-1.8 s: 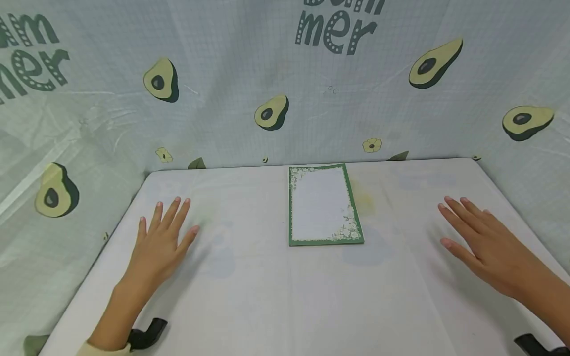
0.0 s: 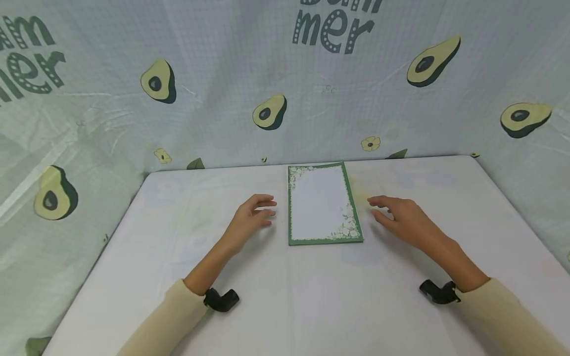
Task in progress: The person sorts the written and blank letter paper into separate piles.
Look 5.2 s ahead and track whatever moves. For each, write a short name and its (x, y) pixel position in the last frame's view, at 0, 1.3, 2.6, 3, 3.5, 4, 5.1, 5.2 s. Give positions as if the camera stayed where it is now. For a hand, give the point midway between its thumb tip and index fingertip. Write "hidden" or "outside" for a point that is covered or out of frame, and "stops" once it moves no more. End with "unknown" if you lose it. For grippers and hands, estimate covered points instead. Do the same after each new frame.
green-bordered letter paper: (322, 202) (321, 202) (319, 193) (322, 190) (328, 190) (334, 188) (359, 188) (362, 187)
left hand: (268, 204) (285, 199) (283, 187) (286, 185) (294, 185) (301, 184) (323, 186) (326, 187)
right hand: (367, 207) (347, 192) (345, 182) (349, 181) (354, 186) (360, 181) (389, 182) (392, 184)

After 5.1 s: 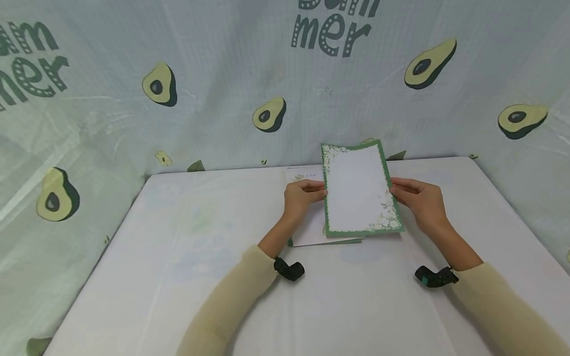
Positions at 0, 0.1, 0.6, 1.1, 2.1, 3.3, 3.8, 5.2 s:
green-bordered letter paper: (358, 189) (361, 188) (372, 186) (384, 190) (399, 195) (399, 198) stops
pale pink letter paper with writing: (313, 215) (313, 215) (313, 215) (313, 215) (313, 215) (313, 215) (313, 215) (317, 202)
left hand: (322, 188) (325, 188) (334, 186) (346, 190) (363, 191) (358, 198) (312, 193) (286, 197)
right hand: (388, 184) (391, 185) (403, 185) (416, 186) (426, 189) (429, 195) (413, 195) (348, 197)

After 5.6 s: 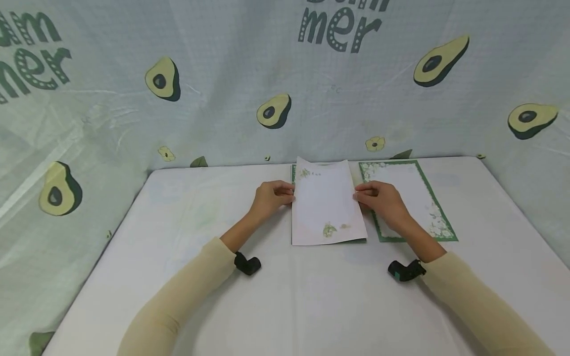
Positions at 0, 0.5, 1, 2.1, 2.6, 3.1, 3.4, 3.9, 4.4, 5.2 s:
pale pink letter paper with writing: (325, 201) (323, 201) (320, 201) (321, 204) (313, 201) (292, 200) (282, 198) (275, 197) (262, 197) (253, 197)
left hand: (291, 194) (287, 195) (286, 194) (289, 199) (279, 191) (259, 191) (250, 191) (241, 189) (230, 191) (219, 192)
right hand: (351, 193) (349, 190) (348, 192) (348, 196) (340, 193) (319, 189) (310, 189) (299, 186) (288, 186) (280, 188)

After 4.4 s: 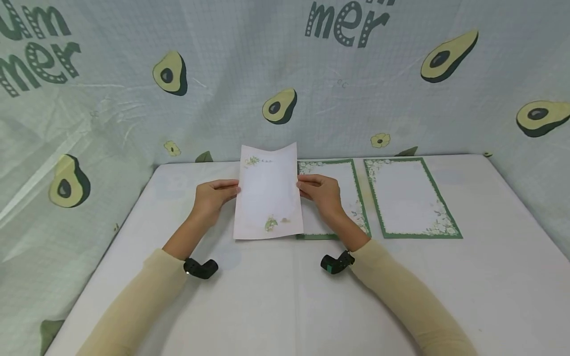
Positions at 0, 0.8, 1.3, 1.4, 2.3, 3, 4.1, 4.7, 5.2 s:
pale pink letter paper with writing: (268, 192) (259, 192) (259, 194) (257, 195) stops
left hand: (236, 186) (226, 187) (225, 187) (226, 188) (226, 192) (226, 190) (236, 192) (282, 197) (293, 196)
right hand: (294, 181) (286, 183) (283, 184) (282, 184) (281, 190) (282, 189) (314, 179) (362, 187) (363, 190)

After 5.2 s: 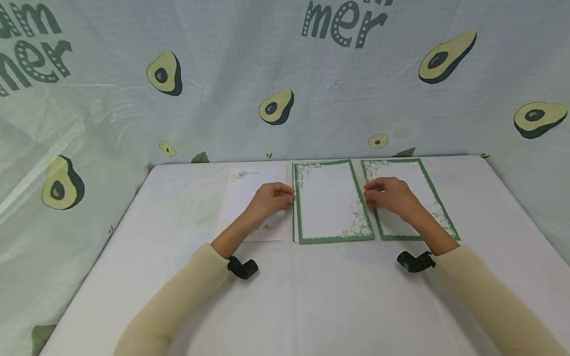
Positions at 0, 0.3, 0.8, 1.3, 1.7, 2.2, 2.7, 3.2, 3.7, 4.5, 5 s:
green-bordered letter paper: (330, 200) (330, 200) (328, 201) (323, 200) (323, 198) (325, 197) (327, 193) (329, 188) (336, 184) (358, 180) (366, 180)
left hand: (290, 197) (289, 196) (292, 198) (290, 194) (288, 191) (291, 187) (291, 187) (291, 181) (299, 179) (317, 175) (325, 176)
right hand: (360, 191) (359, 194) (355, 197) (350, 195) (351, 194) (350, 189) (355, 188) (359, 181) (366, 176) (390, 175) (397, 177)

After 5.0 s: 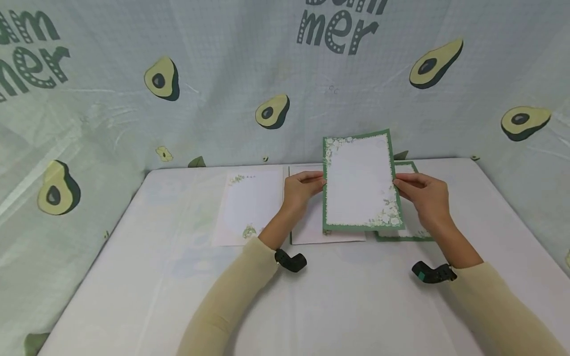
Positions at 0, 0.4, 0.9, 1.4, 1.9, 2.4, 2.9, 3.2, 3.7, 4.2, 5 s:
green-bordered letter paper: (361, 182) (366, 183) (375, 182) (386, 185) (395, 186) (397, 185) (405, 187) (410, 190) (407, 192) (405, 193) (402, 195)
left hand: (321, 179) (325, 179) (333, 179) (344, 179) (351, 182) (355, 182) (363, 183) (367, 186) stops
right hand: (391, 179) (395, 180) (406, 181) (419, 183) (428, 186) (431, 184) (438, 185) (443, 186) (437, 187) (431, 184) (428, 188)

